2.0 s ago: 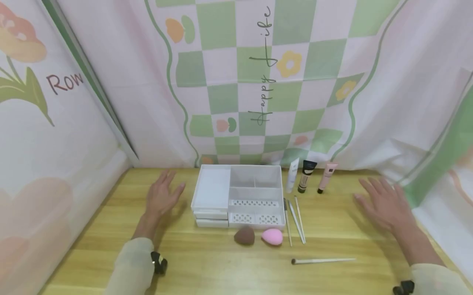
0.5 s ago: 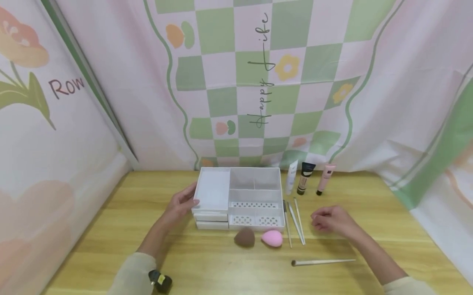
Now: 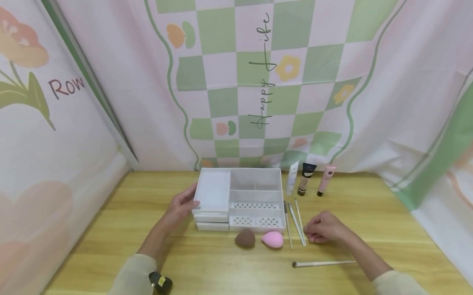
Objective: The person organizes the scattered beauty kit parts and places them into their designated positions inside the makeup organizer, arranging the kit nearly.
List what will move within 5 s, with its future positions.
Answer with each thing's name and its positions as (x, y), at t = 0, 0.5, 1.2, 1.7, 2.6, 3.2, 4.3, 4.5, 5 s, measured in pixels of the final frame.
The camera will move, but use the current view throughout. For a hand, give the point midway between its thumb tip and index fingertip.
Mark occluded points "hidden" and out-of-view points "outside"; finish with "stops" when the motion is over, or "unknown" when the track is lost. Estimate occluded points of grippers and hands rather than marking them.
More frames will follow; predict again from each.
thin white makeup brush: (301, 223) (301, 223) (301, 224) (304, 221) (306, 214) (302, 210) (290, 195) (287, 194) (281, 189)
right hand: (315, 232) (314, 234) (315, 237) (318, 237) (318, 228) (313, 222) (298, 208) (295, 205) (289, 203)

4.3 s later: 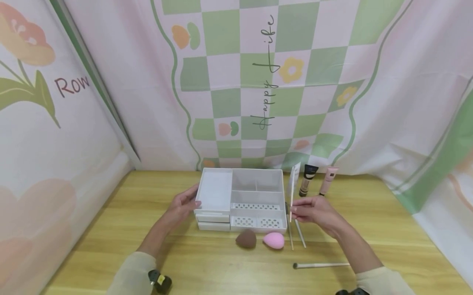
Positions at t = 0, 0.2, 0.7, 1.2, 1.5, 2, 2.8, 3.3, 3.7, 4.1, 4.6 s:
thin white makeup brush: (292, 197) (289, 195) (283, 190) (273, 188) (265, 188) (250, 186) (236, 184) (229, 184) (221, 186) (217, 188) (216, 188)
right hand: (299, 209) (297, 207) (290, 204) (281, 200) (274, 200) (261, 198) (247, 193) (238, 192) (230, 193) (226, 197) (225, 198)

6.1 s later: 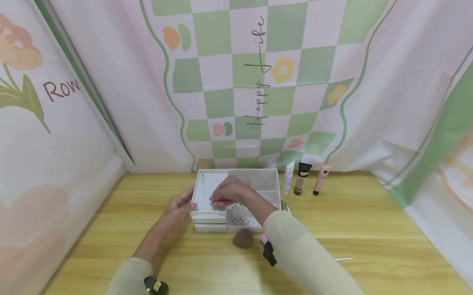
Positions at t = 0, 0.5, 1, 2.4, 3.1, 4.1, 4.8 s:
right hand: (221, 199) (222, 197) (232, 191) (278, 186) (295, 197) (307, 223) (305, 231)

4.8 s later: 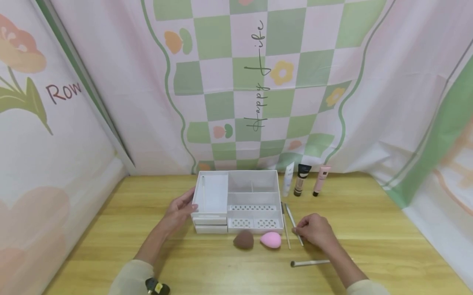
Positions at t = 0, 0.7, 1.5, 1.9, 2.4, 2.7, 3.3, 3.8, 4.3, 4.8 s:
white makeup brush with silver ferrule: (295, 225) (295, 226) (296, 225) (296, 225) (296, 224) (294, 222) (293, 219) (291, 217) (289, 212) (286, 208)
right hand: (305, 232) (306, 232) (308, 233) (307, 233) (306, 230) (305, 229) (304, 226) (302, 225) (301, 221) (298, 216)

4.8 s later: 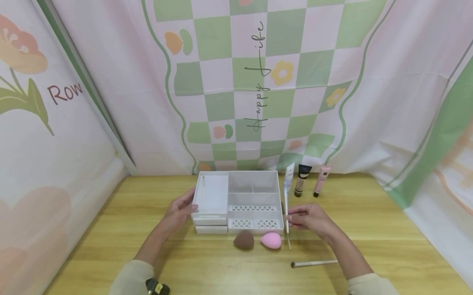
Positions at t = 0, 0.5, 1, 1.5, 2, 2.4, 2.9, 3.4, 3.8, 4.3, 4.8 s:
white makeup brush with silver ferrule: (286, 208) (281, 202) (275, 201) (268, 198) (257, 196) (250, 195) (241, 194) (233, 193) (229, 192) (227, 189) (219, 189)
right hand: (298, 216) (292, 210) (286, 207) (279, 204) (268, 201) (260, 201) (251, 201) (244, 201) (239, 199) (237, 195) (228, 196)

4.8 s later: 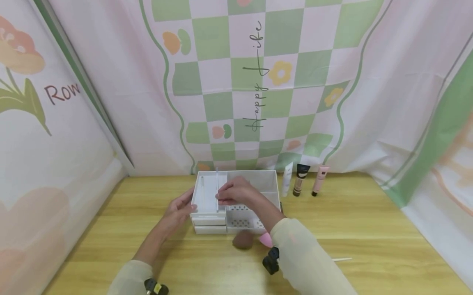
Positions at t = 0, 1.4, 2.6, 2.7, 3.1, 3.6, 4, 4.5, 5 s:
white makeup brush with silver ferrule: (217, 189) (215, 191) (206, 195) stops
right hand: (226, 196) (225, 198) (225, 198) (226, 198) (228, 195) (237, 193) (251, 192) (270, 192) (285, 195)

